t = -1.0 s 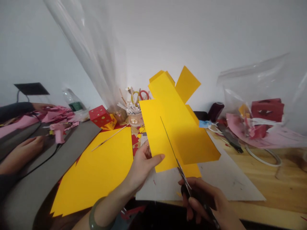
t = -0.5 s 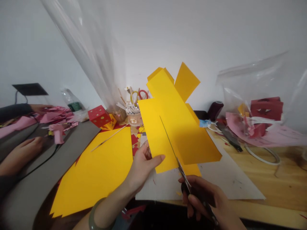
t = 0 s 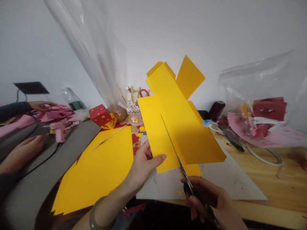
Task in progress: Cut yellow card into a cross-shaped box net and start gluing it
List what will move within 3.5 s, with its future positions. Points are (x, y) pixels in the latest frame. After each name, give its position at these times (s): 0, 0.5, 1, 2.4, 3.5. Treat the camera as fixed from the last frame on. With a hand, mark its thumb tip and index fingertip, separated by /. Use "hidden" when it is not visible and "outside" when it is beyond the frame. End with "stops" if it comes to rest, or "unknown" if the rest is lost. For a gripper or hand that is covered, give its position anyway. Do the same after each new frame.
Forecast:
black-handled scissors: (190, 185) (189, 185) (190, 185) (191, 186) (190, 193)
left hand: (168, 154)/(163, 141) (168, 154)/(164, 141) (169, 154)/(164, 141) (171, 158)/(167, 145) (161, 141)/(163, 134)
right hand: (182, 193)/(180, 182) (182, 192)/(181, 183) (181, 190)/(181, 183) (180, 189)/(187, 184) (179, 199)/(180, 188)

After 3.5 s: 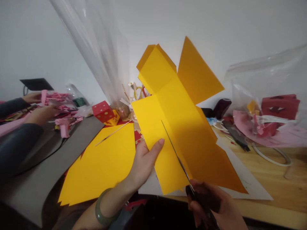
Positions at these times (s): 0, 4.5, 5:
yellow cross-shaped card box net: (178, 119) (194, 122) (177, 112)
black-handled scissors: (193, 190) hidden (184, 187)
left hand: (164, 138)/(166, 131) (171, 149)/(172, 138) (158, 128)/(160, 123)

